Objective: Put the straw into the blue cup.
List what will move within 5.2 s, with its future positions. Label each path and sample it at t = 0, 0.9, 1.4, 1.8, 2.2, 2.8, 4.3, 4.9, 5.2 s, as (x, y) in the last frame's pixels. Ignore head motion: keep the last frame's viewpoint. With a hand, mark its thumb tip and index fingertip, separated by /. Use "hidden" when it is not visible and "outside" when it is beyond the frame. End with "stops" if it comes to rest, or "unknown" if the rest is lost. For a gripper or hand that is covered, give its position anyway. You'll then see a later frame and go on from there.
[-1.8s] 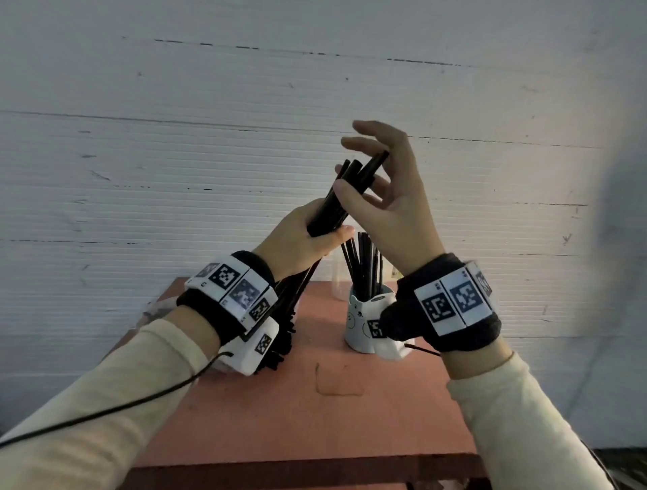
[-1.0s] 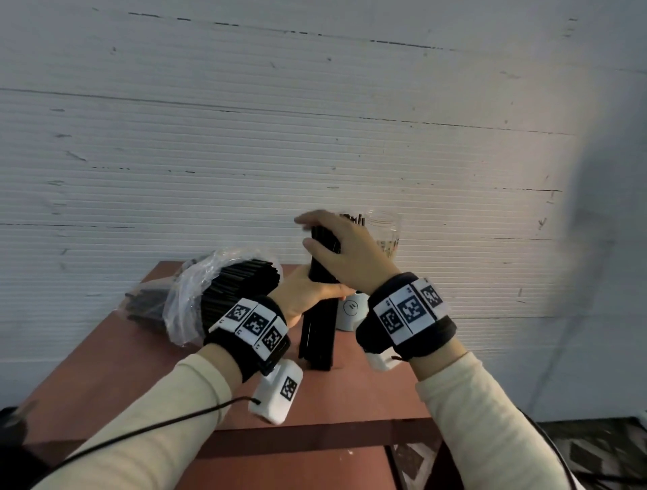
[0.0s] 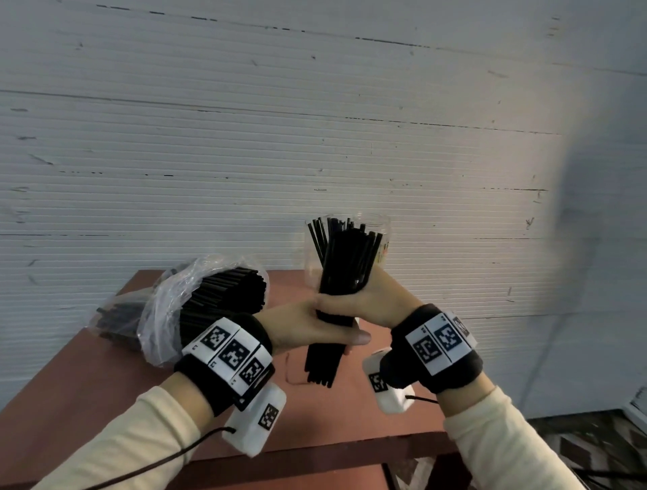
plastic bag of black straws: (187, 306) (187, 306) (187, 306) (187, 306) (187, 306) (194, 322) (189, 314) stops
bundle of black straws: (339, 301) (354, 239) (346, 255) hidden hidden hidden hidden hidden hidden
bundle of black straws: hidden hidden hidden hidden hidden (201, 314) (248, 285) (298, 277) (298, 299)
left hand: (366, 337)/(354, 345) (358, 300)/(341, 267) (359, 298)/(342, 263) (359, 299)/(345, 266) (335, 292)/(314, 262) (201, 302)/(201, 284) (239, 304)/(245, 281) (330, 283)/(324, 287) (334, 299)/(322, 312)
right hand: (314, 298)/(324, 295) (336, 239)/(346, 244) (329, 222)/(359, 180) (336, 219)/(331, 209) (344, 209)/(333, 198) (186, 325)/(190, 308) (262, 282)/(245, 275) (289, 224)/(269, 211) (281, 261)/(281, 230)

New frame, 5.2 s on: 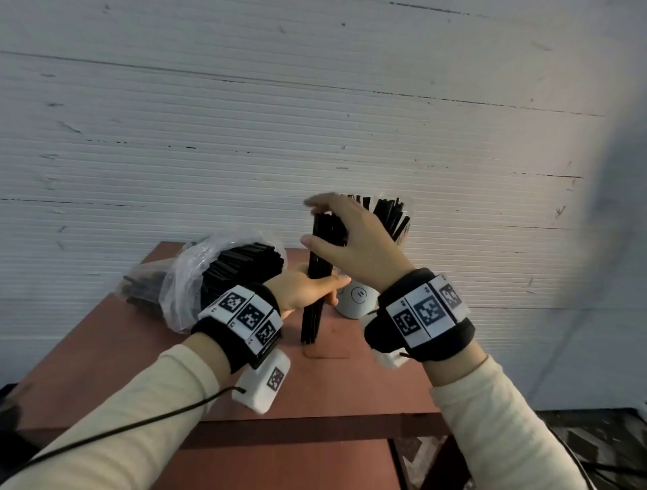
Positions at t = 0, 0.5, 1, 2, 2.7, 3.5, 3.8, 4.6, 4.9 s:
light blue bear cup: (357, 298) (357, 298) (361, 290) (362, 289) (337, 289) stops
bundle of black straws: (319, 275) (359, 260) (390, 207) hidden hidden hidden hidden hidden hidden
bundle of black straws: hidden hidden hidden hidden hidden (226, 281) (232, 259) (263, 259) (284, 251)
left hand: (355, 277)/(341, 290) (389, 301)/(370, 278) (374, 284)/(365, 247) (375, 286)/(365, 249) (235, 237)/(242, 217) (176, 271)/(202, 246) (184, 270)/(199, 241) (269, 284)/(266, 235) (298, 255)/(281, 263)
right hand: (305, 235)/(306, 204) (345, 234)/(353, 240) (379, 182)/(394, 194) (354, 203)/(347, 180) (272, 256)/(257, 255) (225, 295)/(203, 284) (227, 264)/(215, 256) (280, 256)/(264, 249) (300, 249)/(285, 237)

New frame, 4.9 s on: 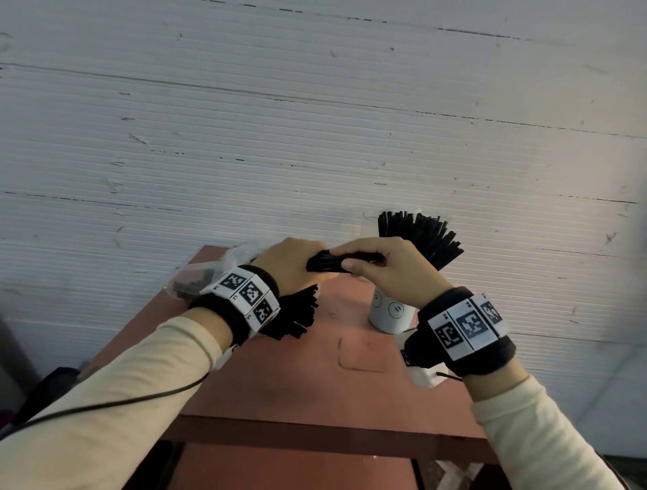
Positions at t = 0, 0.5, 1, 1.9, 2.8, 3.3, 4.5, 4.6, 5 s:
bundle of black straws: (329, 262) (366, 253) (351, 289) (453, 221) (429, 237) (421, 238) hidden hidden hidden
left hand: (340, 266)/(324, 273) (392, 252)/(380, 264) (382, 281)/(363, 305) (418, 297)/(371, 246) (415, 300)/(403, 261) (411, 299)/(404, 261) (270, 249)/(280, 236) (261, 268)/(265, 248) (243, 287)/(262, 257)
right hand: (345, 261)/(331, 249) (370, 196)/(358, 175) (343, 247)/(347, 216) (460, 186)/(468, 192) (413, 206)/(439, 173) (417, 205)/(409, 172) (305, 263)/(297, 263) (275, 279)/(273, 281) (255, 311)/(240, 283)

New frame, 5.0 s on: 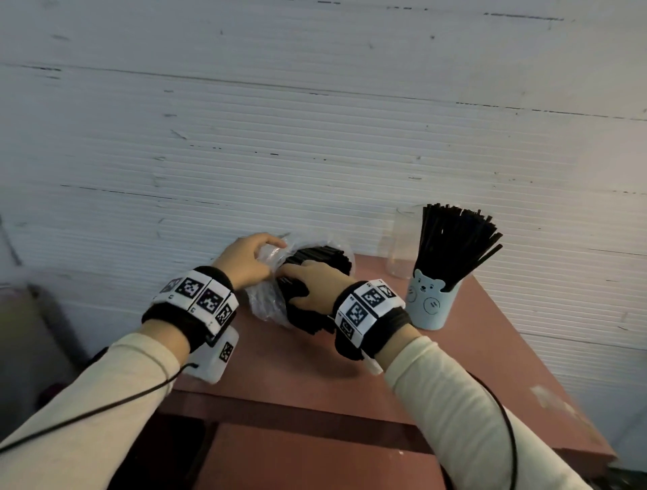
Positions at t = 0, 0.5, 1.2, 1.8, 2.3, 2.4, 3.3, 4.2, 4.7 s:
bundle of black straws: (294, 286) (307, 262) (313, 255) (355, 254) (405, 242) (401, 271) (401, 296) (475, 248) (505, 206)
left hand: (280, 278)/(299, 250) (267, 273)/(282, 243) (269, 272)/(282, 244) (349, 274)/(351, 257) (429, 250)/(414, 264) (430, 283)/(421, 281) (422, 323)/(421, 310) (481, 295)/(451, 248) (456, 296)/(431, 249)
right hand: (291, 302)/(276, 275) (306, 266)/(295, 257) (320, 248)/(313, 244) (370, 250)/(361, 241) (410, 187)/(408, 146) (397, 213)/(384, 199) (388, 250)/(386, 229) (450, 229)/(455, 233) (492, 181)/(497, 187)

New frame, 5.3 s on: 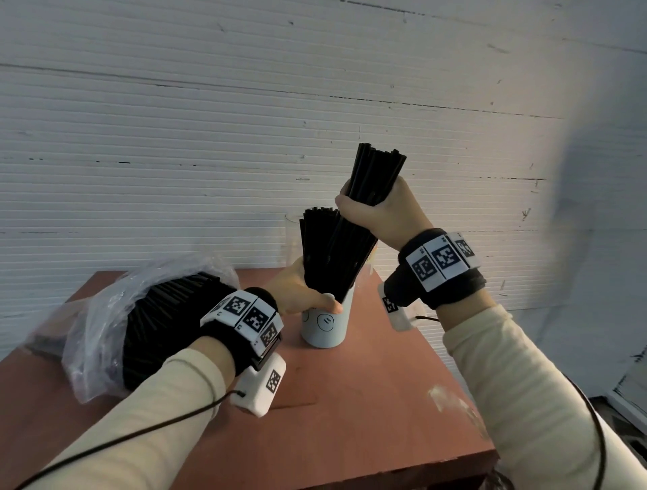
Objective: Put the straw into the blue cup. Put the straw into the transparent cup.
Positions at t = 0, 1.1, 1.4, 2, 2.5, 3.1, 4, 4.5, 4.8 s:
light blue bear cup: (327, 320) (322, 321) (322, 321) (311, 327) (312, 329) (312, 331) (266, 299) (245, 271) (235, 271)
plastic bag of black straws: (139, 325) (139, 325) (139, 325) (139, 325) (139, 325) (139, 325) (150, 336) (164, 328) (166, 326)
bundle of black straws: (358, 217) (343, 233) (336, 236) hidden hidden hidden hidden hidden hidden
left hand: (342, 310)/(328, 263) (343, 308)/(321, 263) (348, 309)/(320, 261) (322, 316)/(314, 272) (328, 322)/(316, 273) (325, 325)/(314, 273) (163, 323)/(184, 280) (166, 318)/(187, 283) (166, 317)/(188, 282)
right hand: (341, 199)/(350, 207) (332, 195)/(372, 140) (334, 203)/(331, 175) (324, 221)/(323, 181) (316, 218)/(315, 185) (341, 218)/(351, 197) (268, 279)/(288, 245) (230, 255)/(260, 245) (218, 249)/(251, 248)

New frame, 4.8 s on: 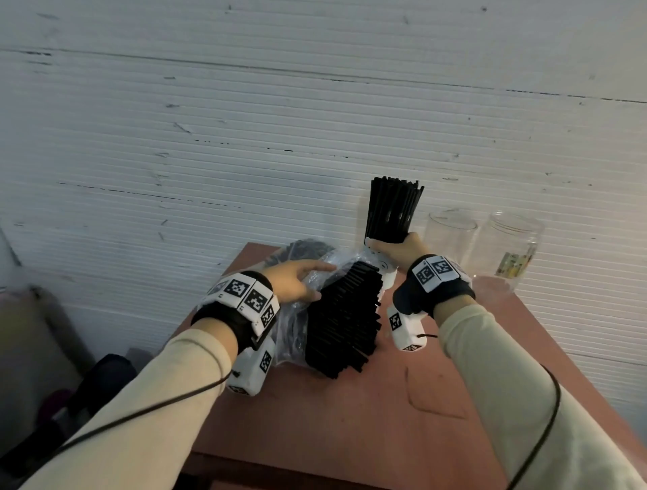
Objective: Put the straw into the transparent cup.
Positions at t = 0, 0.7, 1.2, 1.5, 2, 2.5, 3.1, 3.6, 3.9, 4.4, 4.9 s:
transparent cup: (448, 238) (448, 238) (459, 258) (481, 298) (505, 339) (541, 376) stops
plastic bag of black straws: (321, 305) (327, 306) (332, 308) (340, 318) (347, 344) (328, 339) (301, 330) (297, 333) (313, 345) (348, 365) (348, 365)
bundle of black straws: hidden hidden hidden hidden hidden hidden (310, 294) (318, 285) (339, 283) (390, 293) (436, 311)
left hand: (319, 296)/(336, 268) (322, 297)/(339, 268) (321, 296)/(339, 267) (328, 299)/(345, 270) (328, 309)/(350, 271) (294, 305)/(319, 270) (280, 277)/(308, 243) (278, 285)/(298, 249) (310, 291)/(312, 245) (381, 301)/(385, 296) (475, 322)/(468, 320)
right hand: (363, 240)/(387, 244) (411, 233)/(483, 227) (445, 241)/(493, 234) (464, 278)/(502, 255) (458, 290)/(523, 252) (316, 305)/(331, 317) (307, 305)/(297, 296) (321, 297)/(304, 287) (359, 301)/(338, 291) (410, 315)/(389, 294) (436, 231)/(421, 213)

